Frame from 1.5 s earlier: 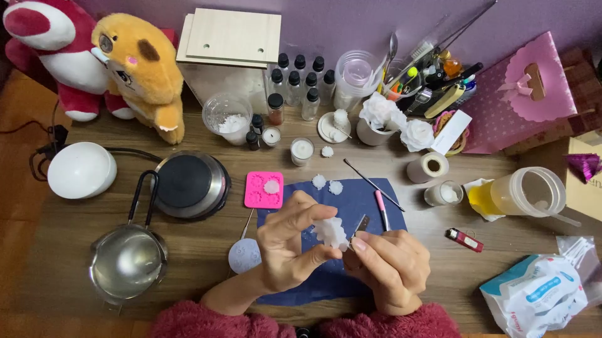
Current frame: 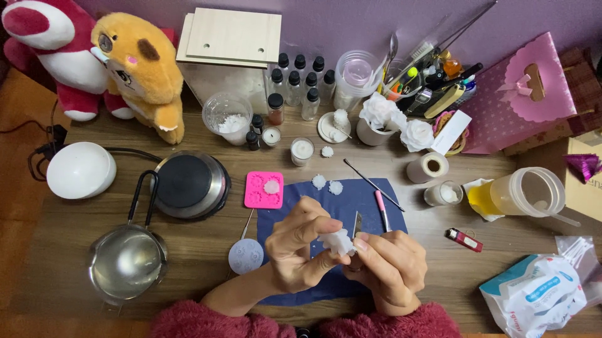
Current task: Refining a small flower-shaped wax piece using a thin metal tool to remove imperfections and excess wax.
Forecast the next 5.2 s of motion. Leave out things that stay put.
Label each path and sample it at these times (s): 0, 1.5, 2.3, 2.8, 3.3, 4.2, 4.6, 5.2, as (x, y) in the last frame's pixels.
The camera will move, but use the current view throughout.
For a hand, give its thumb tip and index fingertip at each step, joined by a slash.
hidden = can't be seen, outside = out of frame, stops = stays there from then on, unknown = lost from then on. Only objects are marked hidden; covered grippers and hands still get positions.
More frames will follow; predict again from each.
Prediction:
white wax flower: (337, 242) (317, 207) (325, 222) (333, 235) (334, 244) (339, 248) (333, 235) (333, 245)
thin flat metal blade: (357, 228) (367, 222) (362, 220) (358, 218) (360, 224) (366, 237) (362, 232) (360, 225)
left hand: (344, 257)/(339, 226) (330, 220)/(314, 196) (333, 246)/(324, 203) (337, 261)/(340, 212) (341, 271)/(345, 222) (340, 276)/(353, 231) (341, 259)/(345, 217) (343, 267)/(344, 224)
right hand: (345, 261)/(360, 244) (368, 259)/(375, 224) (358, 234)/(355, 228) (368, 230)/(356, 228) (373, 232)/(354, 239) (357, 248)/(355, 248) (375, 237)/(351, 234) (360, 239)/(350, 238)

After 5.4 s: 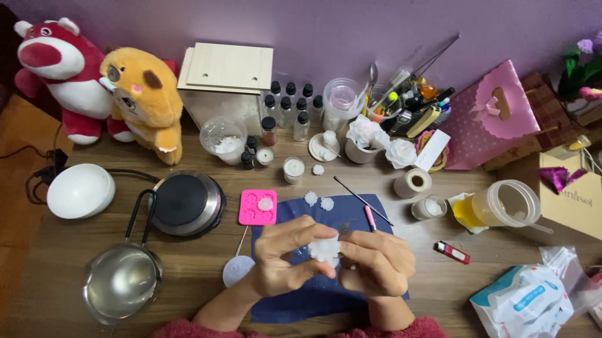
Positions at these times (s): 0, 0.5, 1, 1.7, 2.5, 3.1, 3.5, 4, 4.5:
white wax flower: (325, 251) (325, 242) (324, 235) (327, 235) (328, 249) (318, 242) (321, 247) (326, 254) (332, 252)
thin flat metal blade: (343, 234) (343, 234) hidden hidden (356, 246) (362, 232) (354, 234) (353, 239) hidden
left hand: (335, 272)/(334, 232) (334, 265)/(336, 228) (338, 256)/(329, 219) (332, 252)/(336, 217) (334, 266)/(333, 229) (323, 260)/(321, 222) (325, 264)/(328, 227) (329, 268)/(333, 234) (330, 265)/(343, 233)
right hand: (339, 249)/(342, 246) (353, 235)/(342, 244) (354, 236)/(342, 236) (361, 237)/(344, 235) (385, 235)/(354, 236) (361, 240)/(354, 249) (347, 254)/(354, 252) (336, 269)/(362, 257) (337, 266)/(363, 260)

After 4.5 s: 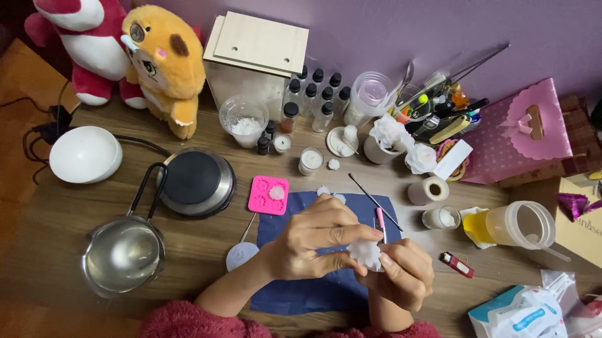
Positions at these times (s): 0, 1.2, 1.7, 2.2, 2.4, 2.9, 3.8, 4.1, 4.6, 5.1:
white wax flower: (365, 253) (372, 247) (365, 249) (357, 254) (361, 246) (353, 198) (351, 217) (351, 220) (342, 215) (362, 236)
thin flat metal blade: hidden hidden (374, 234) (376, 246) (390, 240) (390, 250) (391, 272) (380, 261) hidden hidden
left hand: (362, 268)/(378, 235) (373, 259)/(381, 229) (373, 270)/(369, 232) (363, 277)/(360, 233) (369, 270)/(364, 228) (361, 212)/(360, 179) (355, 236)/(359, 195) (353, 239)/(357, 199) (345, 233)/(349, 196) (359, 252)/(374, 219)
right hand: (357, 266)/(386, 263) (361, 259)/(389, 252) (352, 265)/(383, 254) (365, 268)/(392, 256) (402, 251)/(408, 249) (391, 194)/(382, 199) (405, 277)/(396, 272) (391, 265)/(381, 257) (392, 270)/(384, 268) (400, 250)/(382, 240)

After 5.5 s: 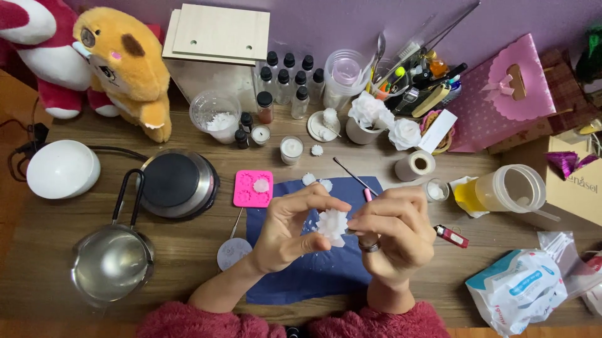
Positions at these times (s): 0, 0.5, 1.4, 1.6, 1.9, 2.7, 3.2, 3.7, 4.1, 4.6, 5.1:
white wax flower: (332, 226) (332, 230) (329, 234) (330, 235) (329, 232) (325, 236) (324, 236) (324, 238) (324, 237) (322, 241) (344, 277)
thin flat metal blade: hidden hidden hidden hidden hidden (348, 253) hidden hidden hidden (349, 248) (348, 238)
left hand: (328, 244)/(345, 210) (331, 251)/(343, 212) (329, 256)/(342, 214) (331, 257)/(341, 215) (331, 253)/(340, 212) (330, 258)/(336, 216) (335, 258)/(329, 214) (338, 258)/(328, 218) (336, 257)/(329, 216) (332, 261)/(328, 222) (342, 285)/(339, 270)
right hand: (367, 216)/(350, 225) (365, 226)/(352, 228) (371, 226)/(352, 231) (369, 238)/(352, 232) (368, 227)/(349, 228) (355, 251)/(342, 251) (360, 226)/(345, 231) (348, 236)/(344, 230) (349, 229)/(341, 232) (354, 242)/(342, 241) (364, 234)/(351, 227)

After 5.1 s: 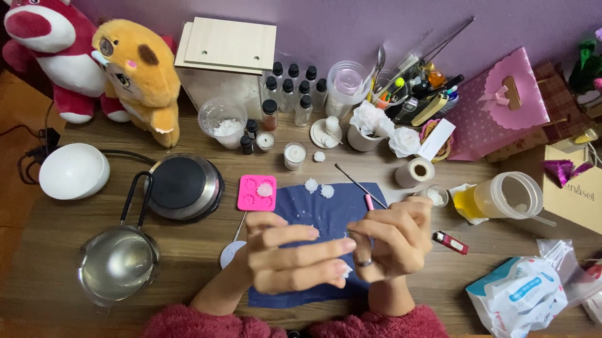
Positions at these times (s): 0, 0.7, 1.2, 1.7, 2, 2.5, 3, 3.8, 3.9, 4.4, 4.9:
white wax flower: (346, 270) (315, 217) (314, 217) (320, 225) (320, 227) (324, 234) (326, 239) (326, 230) (325, 230) (307, 246) (306, 230)
thin flat metal blade: (350, 235) (348, 229) (346, 225) (352, 216) (350, 218) (348, 220) (347, 222) (352, 215) (350, 214) (353, 223) (363, 219)
left hand: (344, 280)/(341, 264) (324, 235)/(316, 199) (326, 238)/(310, 200) (327, 245)/(324, 206) (328, 244)/(324, 206) (331, 250)/(329, 215) (335, 257)/(332, 222) (337, 250)/(330, 213) (335, 250)/(328, 213) (311, 268)/(308, 231) (320, 248)/(296, 219)
right hand: (365, 231)/(352, 225) (363, 252)/(360, 228) (354, 225)/(345, 222) (353, 234)/(343, 228) (350, 236)/(342, 228) (345, 241)/(342, 233) (334, 251)/(343, 236) (339, 241)/(347, 227) (336, 241)/(345, 227) (358, 237)/(348, 231) (364, 238)/(367, 236)

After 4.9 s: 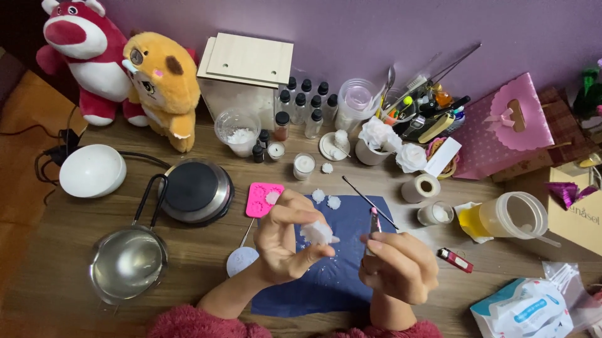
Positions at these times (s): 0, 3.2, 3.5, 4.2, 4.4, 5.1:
white wax flower: (319, 234) (328, 190) (329, 189) (325, 204) (317, 202) (323, 215)
thin flat metal blade: (373, 227) (360, 198) (362, 222) (374, 236) (373, 218) (357, 218)
right hand: (373, 246)/(376, 244) (368, 191)/(362, 188) (377, 197)/(369, 191) (385, 214)/(376, 216) (380, 211)/(378, 211) (362, 218)/(365, 222)

